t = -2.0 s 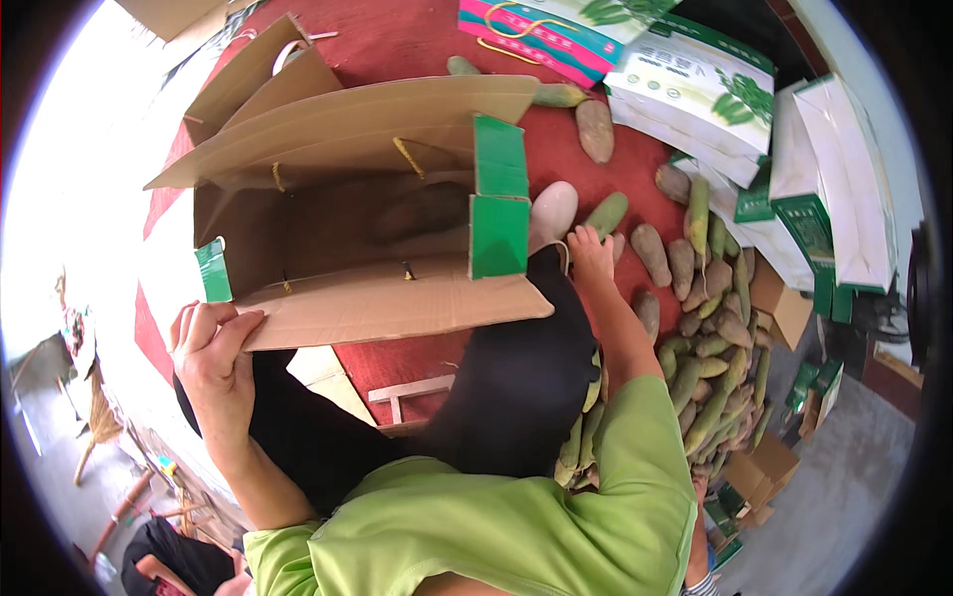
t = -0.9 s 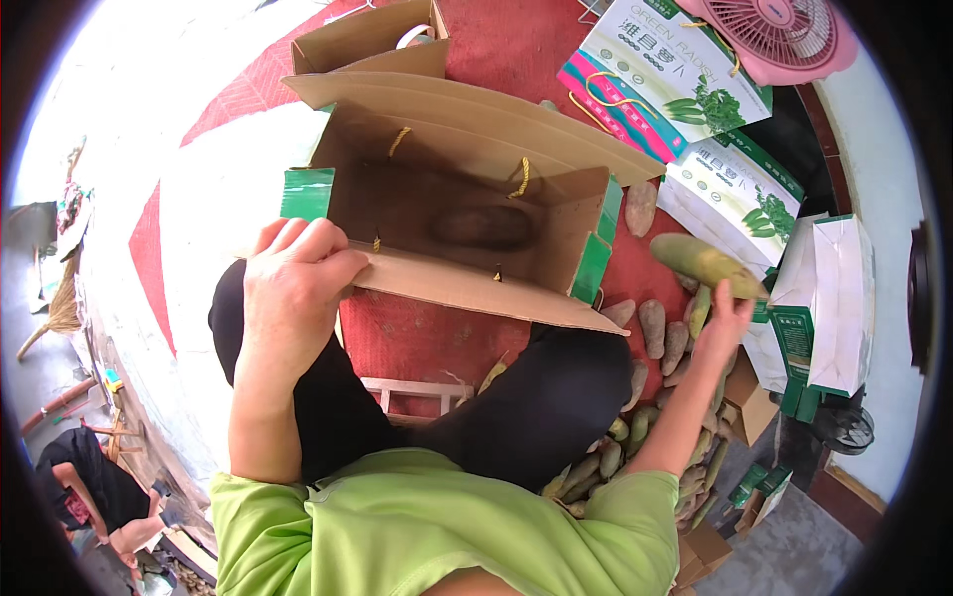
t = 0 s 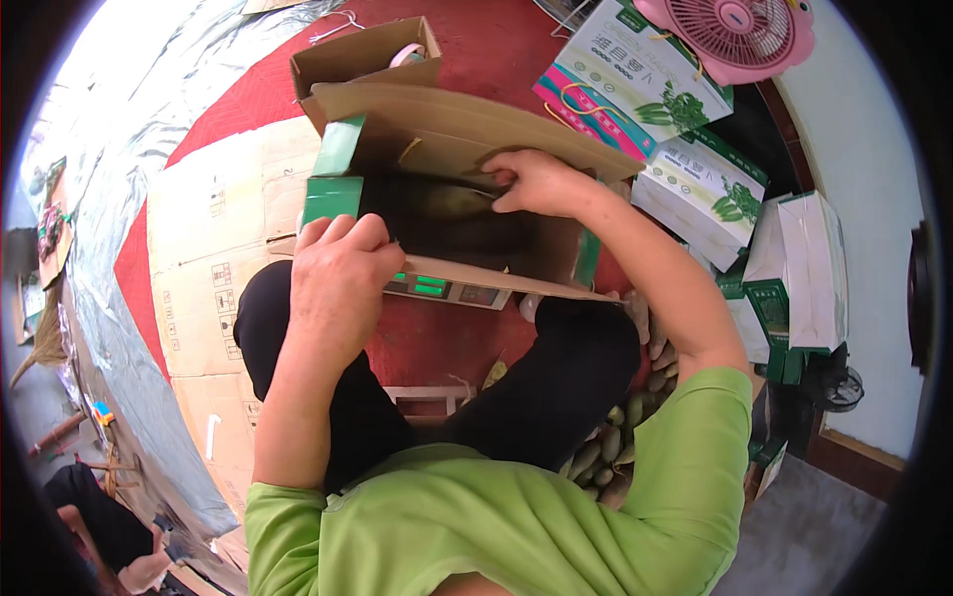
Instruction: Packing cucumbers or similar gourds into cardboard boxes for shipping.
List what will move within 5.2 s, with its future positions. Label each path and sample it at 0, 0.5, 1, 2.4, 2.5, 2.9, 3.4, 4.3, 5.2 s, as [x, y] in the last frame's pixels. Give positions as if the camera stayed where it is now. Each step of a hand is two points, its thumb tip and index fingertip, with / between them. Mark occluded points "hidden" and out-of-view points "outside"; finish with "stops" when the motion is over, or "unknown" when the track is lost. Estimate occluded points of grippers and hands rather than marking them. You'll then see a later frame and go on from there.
open green and white cardboard box: [462, 201] [492, 204] [497, 210] [469, 206] [469, 203] [484, 213] [493, 207] [487, 209] [475, 207]
yellowish green radish: [451, 201] [473, 209] stops
tapered brown root vegetable: [606, 307] [606, 307] [606, 307] [503, 203] [469, 216] hidden hidden [451, 232] hidden
plump green radish: [585, 407] [585, 407] [585, 407] [585, 407] [585, 407] [585, 407] [585, 407] hidden [778, 215]
left hand: [387, 268]/[395, 265] [375, 259]/[388, 247] [378, 268]/[390, 253] [385, 262]/[397, 257] [388, 260]/[400, 256] [383, 258]/[396, 250] [380, 248]/[385, 241] [376, 269]/[388, 256] [391, 261]/[400, 254]
right hand: [498, 208]/[487, 170] [663, 211]/[662, 194] [594, 317]/[607, 324] [539, 234]/[534, 154] [499, 240]/[491, 171] [481, 191]/[480, 140] [632, 329]/[641, 314] [544, 410]/[569, 400] [732, 258]/[784, 202]

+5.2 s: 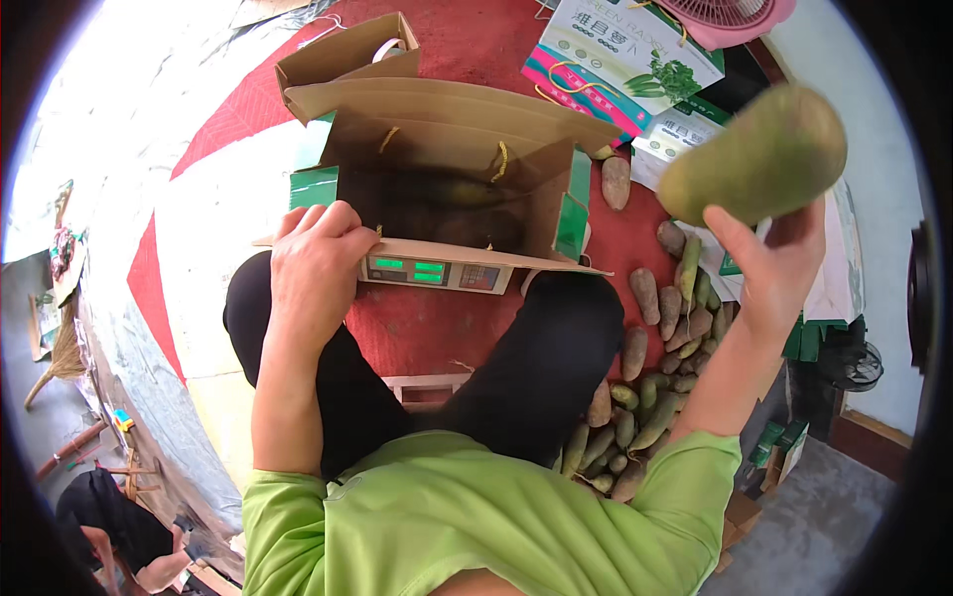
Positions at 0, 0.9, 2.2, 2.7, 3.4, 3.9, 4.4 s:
plump green radish: [756, 156] [401, 196] stops
green radish: [567, 453] [567, 453] hidden [613, 357] [534, 126] [478, 204] [478, 204]
left hand: [362, 246]/[370, 239] [350, 240]/[360, 230] [337, 249]/[356, 236] [350, 253]/[364, 242] [356, 249]/[368, 241] [367, 247]/[369, 225] [343, 228]/[346, 198]
right hand: [711, 210]/[764, 144] [617, 189]/[625, 151] [547, 445]/[552, 441] [604, 363]/[628, 340] [538, 132]/[568, 57] [647, 247]/[654, 228] [533, 391]/[534, 390]

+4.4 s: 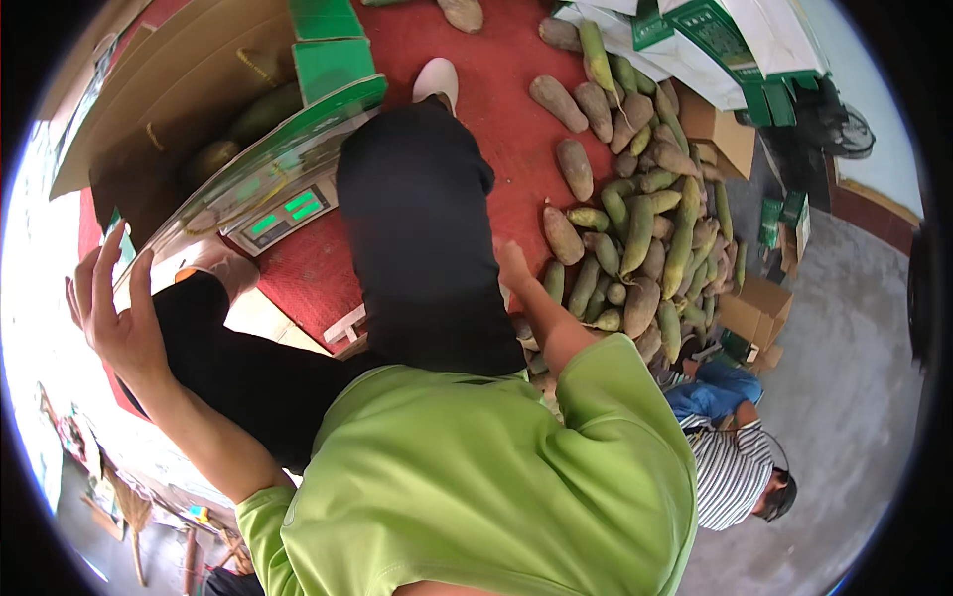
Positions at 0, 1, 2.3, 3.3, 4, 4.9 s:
green radish: [554, 283] [554, 283] [193, 85] hidden [251, 102] [251, 102]
long green radish: [637, 235] [637, 235] [637, 235] [637, 235] [636, 227] outside
left hand: [138, 250]/[119, 227] [138, 239]/[118, 227] [169, 248]/[155, 237] [98, 252]/[98, 232] [137, 230]/[126, 225] [175, 248]/[151, 243]
right hand: [488, 259]/[490, 256] [541, 296]/[564, 289] [208, 80]/outside [574, 257]/[577, 255] [620, 245]/[636, 251] outside

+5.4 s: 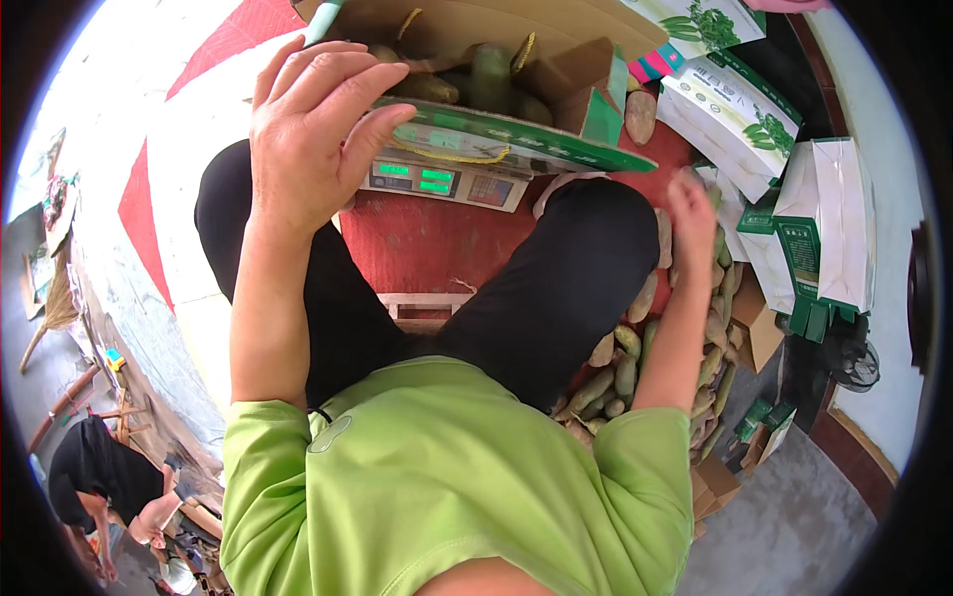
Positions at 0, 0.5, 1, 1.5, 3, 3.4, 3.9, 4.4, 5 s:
open green and white cardboard box: [476, 82] [476, 82] [476, 82] [476, 82] [443, 60] [375, 41] [50, 187] [160, 394] [245, 466]
left hand: [405, 106]/[394, 71] [399, 98]/[392, 67] [384, 89]/[392, 61] [335, 87]/[353, 65] [398, 117]/[404, 118] [357, 97]/[366, 103] [77, 238]/[78, 240] [164, 452]/[166, 450] [187, 437]/[184, 431]
right hand: [673, 183]/[673, 173] [546, 309]/[544, 300] [534, 324]/[532, 318] [530, 317]/[530, 314] [597, 20]/[600, 14] outside unknown

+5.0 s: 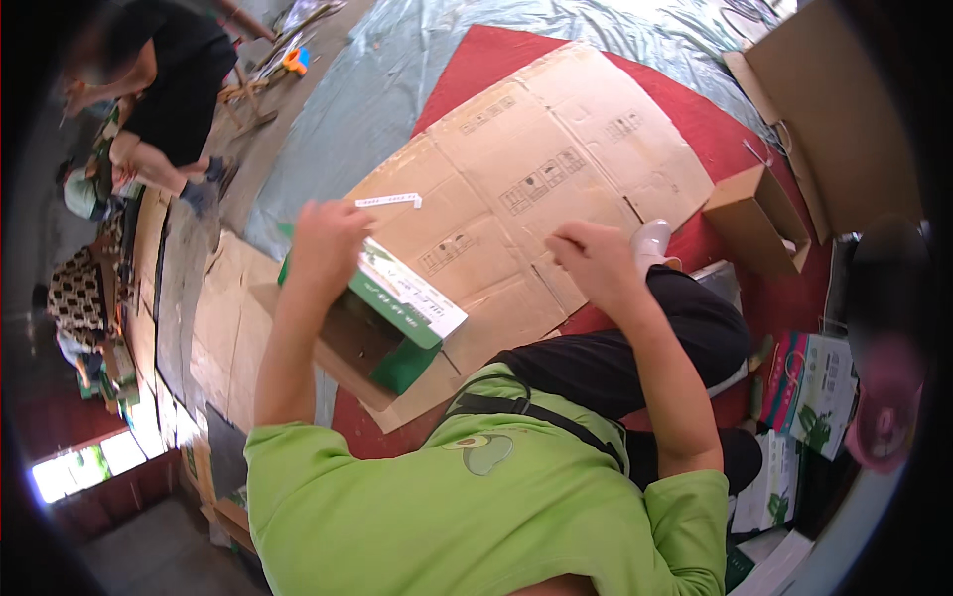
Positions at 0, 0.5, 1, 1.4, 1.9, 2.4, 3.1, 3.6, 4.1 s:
open green and white cardboard box: [365, 320] [356, 276] [375, 266] hidden hidden hidden hidden hidden hidden
green and white printed cardboard box: [766, 577] [766, 577] [766, 577] [766, 577] [766, 577] [766, 577] [793, 514] [784, 493] [777, 515]
left hand: [368, 233]/[371, 226] [473, 293]/[473, 283] [455, 288]/[458, 280] [544, 215]/[545, 212] [766, 342]/[772, 344] [743, 339]/[750, 341] [734, 343]/[739, 342] [732, 345]/[737, 342] [740, 360]/[742, 360]
right hand: [552, 242]/[555, 243] [773, 462]/[770, 458] [626, 476]/[622, 472] [644, 472]/[643, 468] [707, 577]/[700, 594] [753, 527]/[762, 529] [797, 567]/[790, 572] [790, 546]/[781, 551] [787, 557]/[782, 561]

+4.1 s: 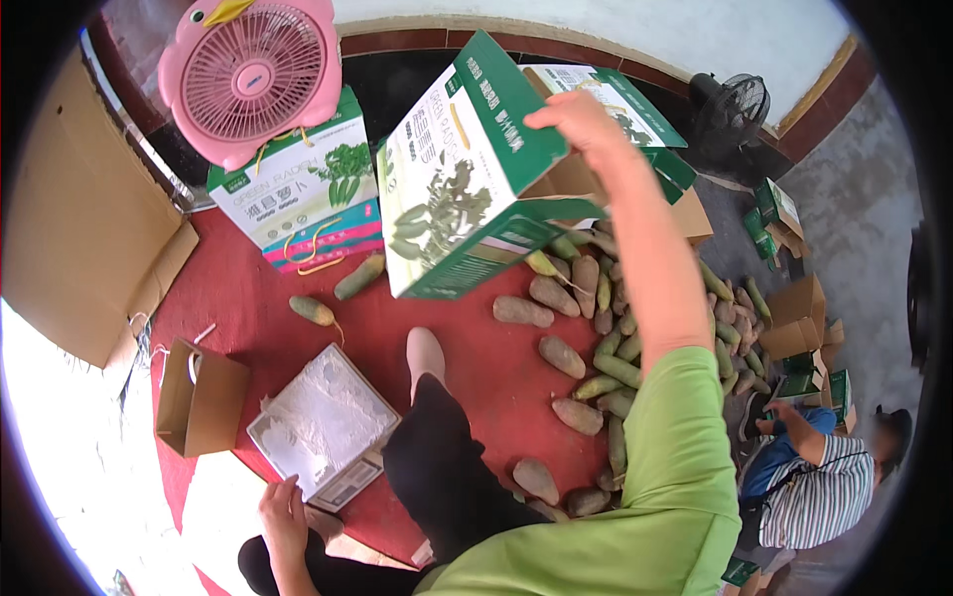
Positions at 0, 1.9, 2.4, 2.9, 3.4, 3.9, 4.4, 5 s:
green and white printed cardboard box: [476, 171] [294, 410] [287, 403] [302, 421] [300, 431] [301, 446] [310, 441] [307, 423]
plump brown root vegetable: [536, 480] [536, 480] [530, 471] [535, 452] [331, 444] [280, 470] hidden hidden
left hand: [296, 493]/[295, 482] [248, 515]/[244, 512] [250, 507]/[241, 493] [267, 518]/[266, 506] [273, 522]/[270, 511] [280, 528]/[276, 519] [279, 528]/[277, 519] [261, 523]/[260, 514]
right hand: [529, 121]/[540, 125] [556, 406]/[555, 403] [532, 494]/[546, 455] [538, 465]/[548, 428] [426, 413]/[372, 330] [317, 452]/[279, 442] [301, 473]/[289, 464] [482, 377]/[473, 357]

